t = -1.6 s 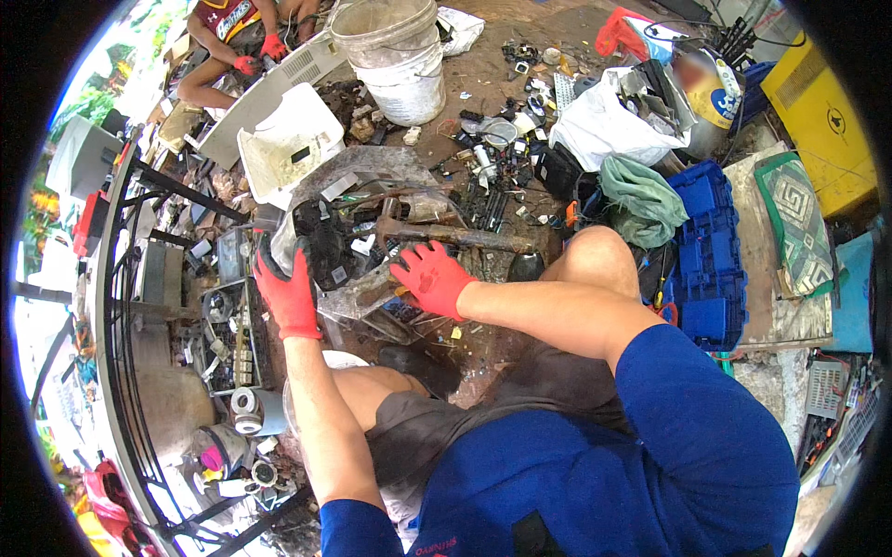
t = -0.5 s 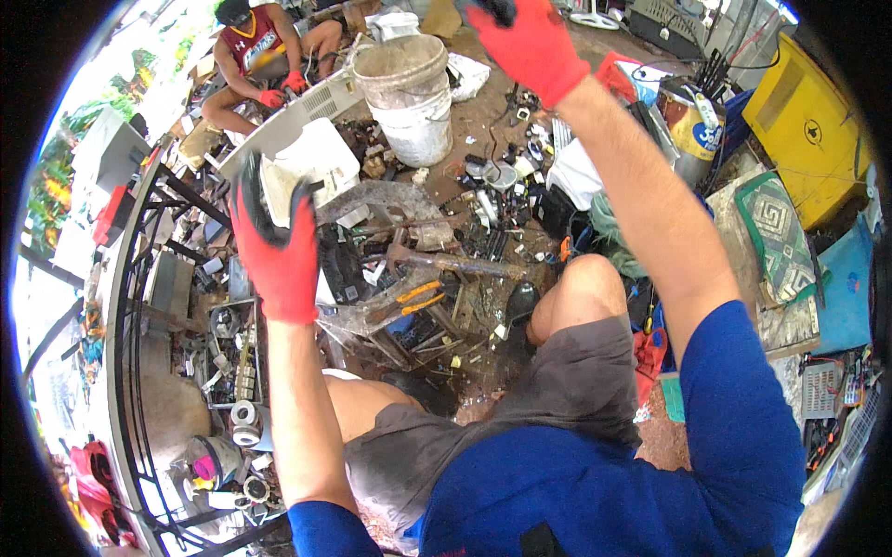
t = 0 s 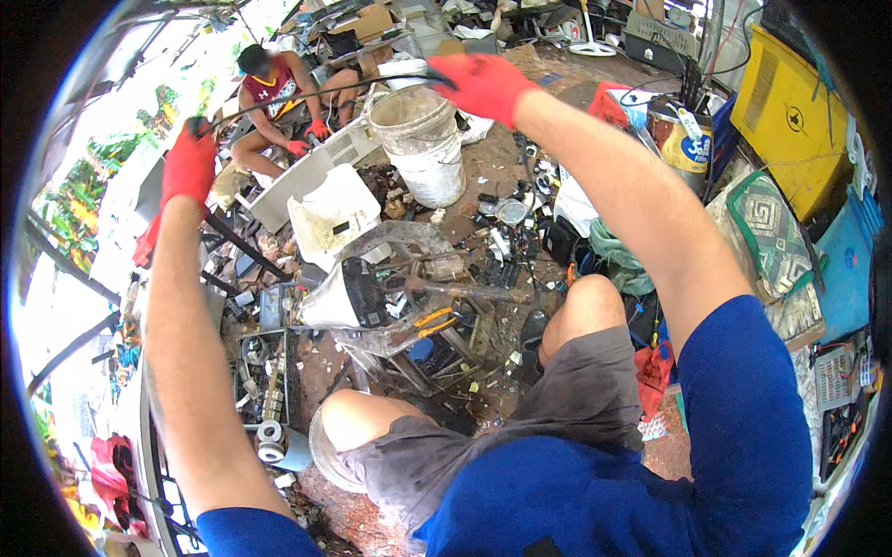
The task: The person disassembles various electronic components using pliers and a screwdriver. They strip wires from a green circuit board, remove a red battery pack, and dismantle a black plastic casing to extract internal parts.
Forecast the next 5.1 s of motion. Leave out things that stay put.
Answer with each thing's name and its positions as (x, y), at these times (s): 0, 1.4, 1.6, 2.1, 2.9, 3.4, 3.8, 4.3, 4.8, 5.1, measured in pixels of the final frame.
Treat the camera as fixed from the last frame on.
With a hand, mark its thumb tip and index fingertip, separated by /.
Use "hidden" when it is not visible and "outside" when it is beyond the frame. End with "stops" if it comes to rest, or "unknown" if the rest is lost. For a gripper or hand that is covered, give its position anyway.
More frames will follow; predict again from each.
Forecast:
black power cord: (318, 92) (450, 281) (464, 283) (465, 306) (412, 306) (367, 308) (331, 303) (308, 308) (352, 314) (399, 295)
left hand: (208, 133)/(205, 127) (336, 280)/(353, 263) (442, 304)/(443, 283) (447, 316)/(462, 315) (398, 278)/(428, 278) (298, 228)/(317, 244) (208, 222)/(224, 231) (167, 238)/(179, 265) (212, 253)/(228, 258) (378, 307)/(379, 294)
right hand: (433, 93)/(428, 68) (500, 196)/(492, 210) (491, 207)/(477, 222) (479, 219)/(458, 242) (420, 355)/(420, 345) (420, 354)/(407, 329) (429, 340)/(420, 310) (444, 317)/(437, 293) (456, 306)/(435, 304) (446, 295)/(420, 282)

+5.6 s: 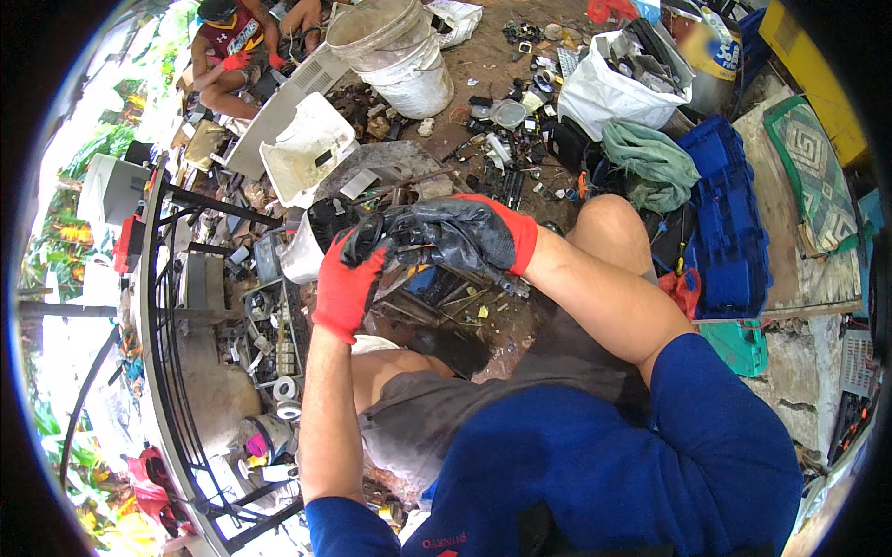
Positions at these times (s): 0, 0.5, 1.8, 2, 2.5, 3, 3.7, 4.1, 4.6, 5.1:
black power cord: (390, 234) (386, 196) (410, 210) (412, 221) (455, 240) (450, 252) (440, 233) (403, 234) (405, 262) (377, 241)
left hand: (385, 251)/(376, 225) (365, 243)/(369, 231) (405, 252)/(399, 239) (419, 258)/(412, 241) (347, 269)/(369, 277) (340, 262)/(363, 269) (454, 273)/(445, 250) (410, 284)/(417, 269) (402, 305)/(405, 287) (360, 264)/(360, 243)
right hand: (429, 230)/(398, 224) (455, 154)/(405, 181) (429, 211)/(412, 199) (421, 230)/(404, 206) (443, 176)/(431, 166) (440, 176)/(426, 170) (422, 203)/(408, 195) (432, 201)/(428, 165) (433, 259)/(393, 218) (405, 268)/(388, 230)

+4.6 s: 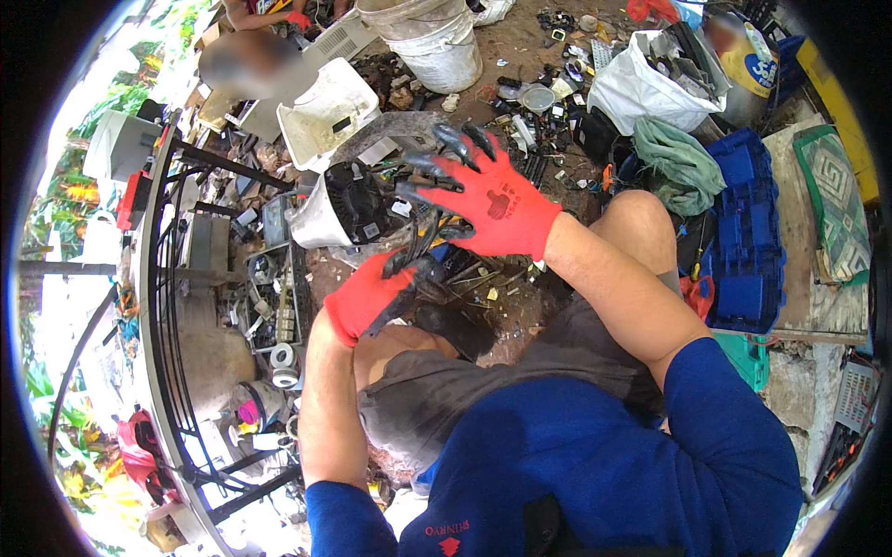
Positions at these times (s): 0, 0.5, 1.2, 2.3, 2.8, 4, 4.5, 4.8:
black power cord: (422, 237) (395, 211) (399, 218) (411, 249) (407, 260) (376, 232) (410, 207) (504, 213)
left hand: (416, 281)/(420, 262) (375, 235)/(376, 212) (408, 221)/(394, 206) (368, 208)/(394, 229) (319, 208)/(345, 244) (331, 215)/(357, 182) (371, 173)/(398, 168) (434, 171)/(471, 147)
right hand: (453, 236)/(416, 188) (423, 242)/(408, 201) (423, 264)/(410, 238) (421, 289)/(420, 277) (410, 254)/(412, 286) (407, 279)/(394, 225) (472, 281)/(459, 216) (533, 306)/(519, 235)

